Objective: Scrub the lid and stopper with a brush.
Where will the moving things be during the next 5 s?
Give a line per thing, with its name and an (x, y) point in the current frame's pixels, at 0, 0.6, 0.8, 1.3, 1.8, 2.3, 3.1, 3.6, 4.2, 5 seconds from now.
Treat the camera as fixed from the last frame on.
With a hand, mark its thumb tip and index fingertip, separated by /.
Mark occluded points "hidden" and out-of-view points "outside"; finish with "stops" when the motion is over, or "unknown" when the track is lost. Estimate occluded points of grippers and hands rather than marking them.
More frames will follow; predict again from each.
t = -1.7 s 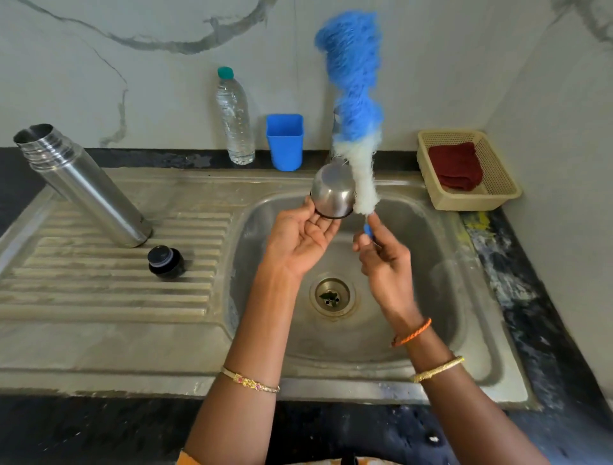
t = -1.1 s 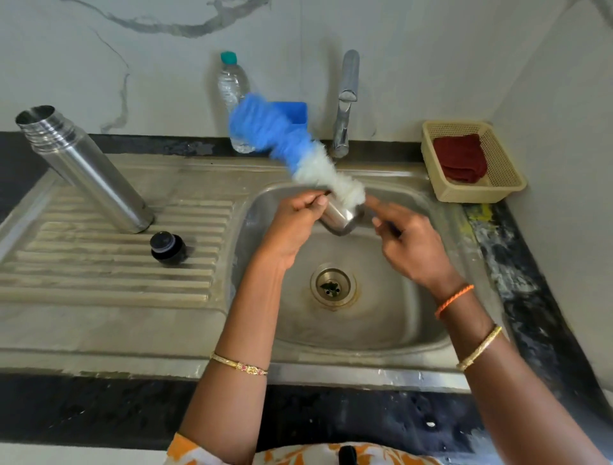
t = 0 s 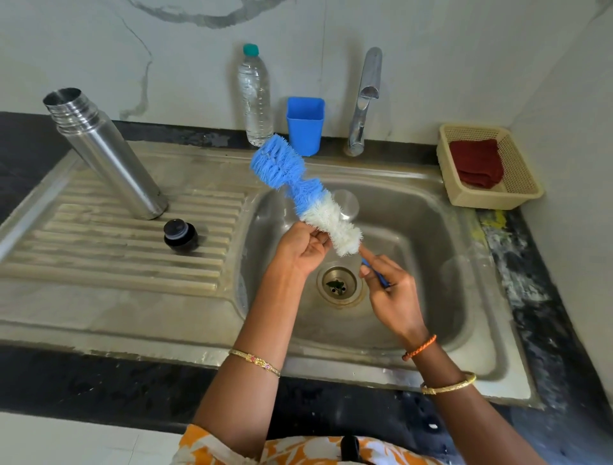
steel thermos lid cup: (342, 204) (335, 209) (332, 208) (339, 231) (286, 220) (280, 204) (305, 197) (318, 185) (314, 203) (289, 205)
blue and white bottle brush: (328, 217) (323, 220) (317, 219) (336, 190) (346, 240) (370, 226) (361, 240) (367, 235) (373, 248) (369, 238)
left hand: (325, 227)/(330, 214) (314, 227)/(319, 213) (308, 206)/(317, 205) (323, 207)/(339, 219) (279, 194)/(293, 196) (275, 186)/(281, 192) (307, 177)/(302, 193) (307, 180)/(312, 192) (310, 184)/(313, 204) (278, 191)/(300, 204)
right hand: (362, 266)/(361, 240) (359, 265)/(355, 240) (349, 269)/(347, 243) (342, 242)/(342, 239) (382, 267)/(379, 258) (398, 265)/(397, 259) (392, 265)/(390, 261) (395, 263)/(388, 267) (399, 271)/(395, 280) (384, 264)/(375, 278)

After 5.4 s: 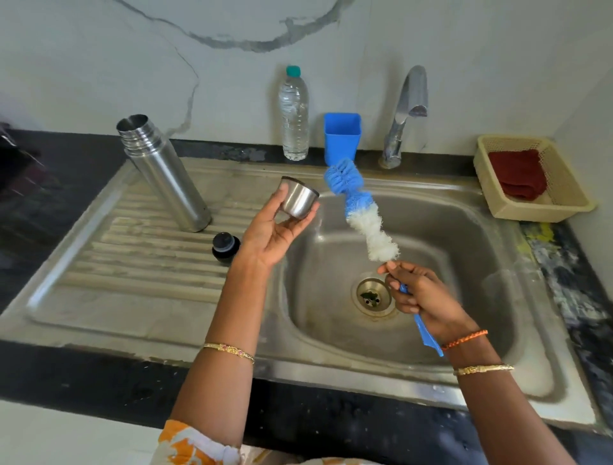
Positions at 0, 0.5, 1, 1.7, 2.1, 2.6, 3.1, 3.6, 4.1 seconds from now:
steel thermos lid cup: (298, 197) (243, 197) (234, 207) (230, 210) stops
blue and white bottle brush: (376, 238) (324, 238) (297, 241) (299, 253) (327, 248) (417, 276) (446, 253) (429, 248) (452, 247)
black thermos stopper: (226, 246) (226, 246) (226, 246) (227, 246) (261, 218) (351, 225) (381, 217) (363, 207) (348, 186)
left hand: (289, 188)/(297, 192) (252, 207)/(240, 198) (234, 220)/(228, 211) (228, 246)/(224, 227) (246, 213)/(249, 212) (355, 229)/(345, 208) (388, 223)/(372, 203) (369, 204)/(359, 196) (348, 186)/(375, 184)
right hand: (387, 265)/(377, 273) (329, 262)/(319, 268) (299, 265)/(289, 270) (305, 276)/(293, 282) (339, 278)/(324, 287) (438, 316)/(431, 320) (468, 284)/(465, 301) (449, 281)/(443, 294) (464, 284)/(456, 279)

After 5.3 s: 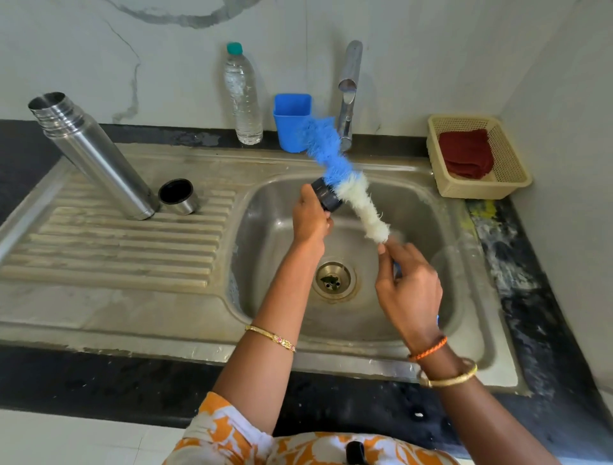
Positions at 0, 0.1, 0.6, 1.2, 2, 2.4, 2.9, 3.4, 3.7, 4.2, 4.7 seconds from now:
blue and white bottle brush: (367, 211) (359, 220) (351, 202) (350, 201) (328, 190) (332, 181) (337, 201) (334, 176) (318, 202) (340, 192) (359, 192)
black thermos stopper: (327, 195) (322, 203) (334, 209) (331, 211) (339, 228) (337, 222) (317, 207) (336, 217) (319, 219) (337, 226) (337, 224)
left hand: (309, 191)/(326, 198) (310, 187)/(330, 198) (320, 192)/(323, 201) (316, 194)/(319, 211) (326, 210)/(331, 221) (320, 202)/(332, 215) (297, 205)/(313, 214) (317, 214)/(332, 220) (307, 207)/(324, 214) (320, 217)/(334, 234) (332, 211)/(338, 227)
right hand: (385, 248)/(379, 232) (384, 259)/(377, 242) (382, 243)/(372, 230) (376, 250)/(370, 211) (368, 230)/(353, 211) (376, 221)/(360, 196) (361, 239)/(352, 238) (363, 224)/(350, 191) (361, 243)/(342, 213) (377, 235)/(364, 206) (381, 232)/(377, 214)

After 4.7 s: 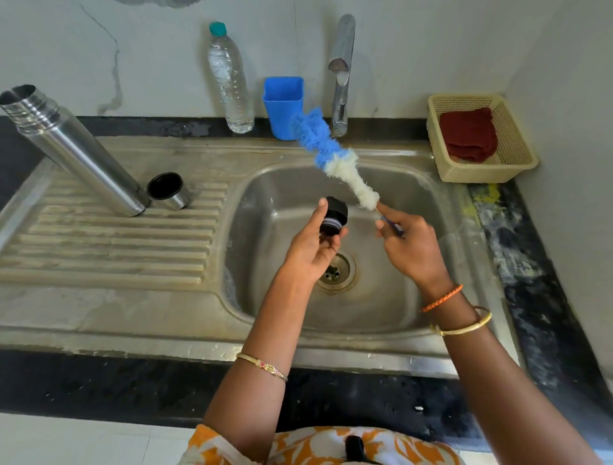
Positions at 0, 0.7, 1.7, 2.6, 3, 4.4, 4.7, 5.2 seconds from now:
blue and white bottle brush: (354, 181) (380, 243) (345, 218) (342, 219) (347, 199) (284, 214) (264, 209) (272, 199)
black thermos stopper: (332, 216) (296, 212) (307, 203) (302, 206) (319, 200) (167, 225) (157, 223) (157, 222)
left hand: (326, 202)/(334, 219) (302, 201)/(289, 208) (315, 201)/(316, 202) (316, 211)/(310, 199) (313, 209)/(321, 193) (185, 234)/(164, 213) (169, 230)/(149, 212) (173, 236)/(135, 213)
right hand: (378, 222)/(373, 204) (418, 274)/(402, 249) (380, 276)/(360, 227) (374, 262)/(366, 248) (374, 229)/(364, 217) (293, 259)/(279, 249) (266, 252)/(256, 241) (274, 243)/(275, 225)

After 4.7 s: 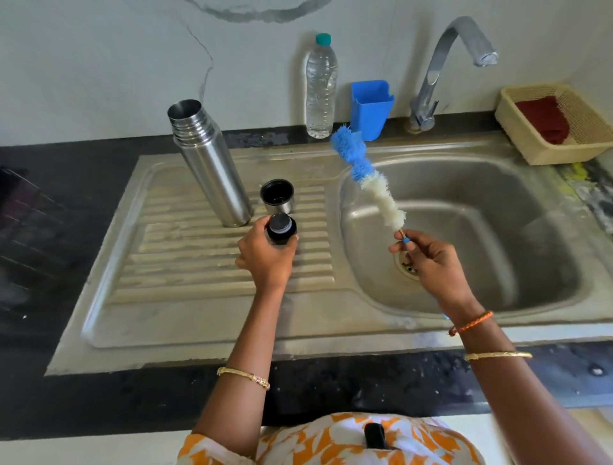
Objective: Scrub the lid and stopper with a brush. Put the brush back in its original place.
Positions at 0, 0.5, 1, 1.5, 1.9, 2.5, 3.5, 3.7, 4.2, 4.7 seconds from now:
blue and white bottle brush: (386, 204) (400, 195) (431, 113) (423, 4) (397, 33) (383, 70) (386, 56) (400, 38) (398, 43) (398, 43)
left hand: (293, 234)/(271, 219) (299, 239)/(259, 220) (384, 138)/(373, 81) (372, 68)/(375, 47) (361, 113)/(353, 99) (371, 111)/(356, 104) (379, 50)/(369, 40) (412, 5)/(399, 1) (406, 175)/(405, 166) (222, 197)/(174, 177)
right hand: (408, 243)/(396, 233) (419, 232)/(412, 216) (503, 135)/(489, 112) outside outside outside/(416, 2) outside outside (437, 159)/(462, 187) (252, 185)/(259, 153)

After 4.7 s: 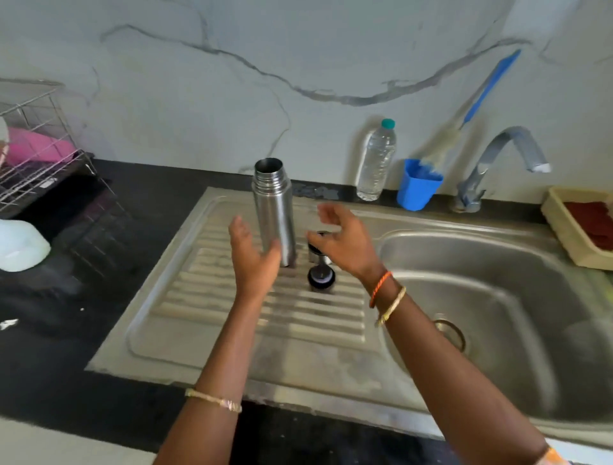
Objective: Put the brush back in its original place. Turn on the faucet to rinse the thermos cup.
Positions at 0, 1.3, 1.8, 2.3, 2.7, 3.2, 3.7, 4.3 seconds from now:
steel thermos body: (275, 213) (475, 293) (481, 274) (478, 273) (483, 279) (478, 267) (475, 274) (491, 291)
left hand: (277, 240)/(241, 216) (488, 249)/(464, 268) (462, 236)/(467, 252) (462, 231)/(456, 245) (465, 235)/(457, 254) (475, 230)/(476, 238) (466, 226)/(469, 242) (457, 217)/(466, 233)
right hand: (306, 235)/(317, 209) (471, 313)/(461, 272) (489, 188)/(469, 204) (468, 190)/(464, 196) (481, 216)/(476, 220) (464, 273)/(471, 232) (453, 271)/(457, 240) (468, 269)/(456, 241)

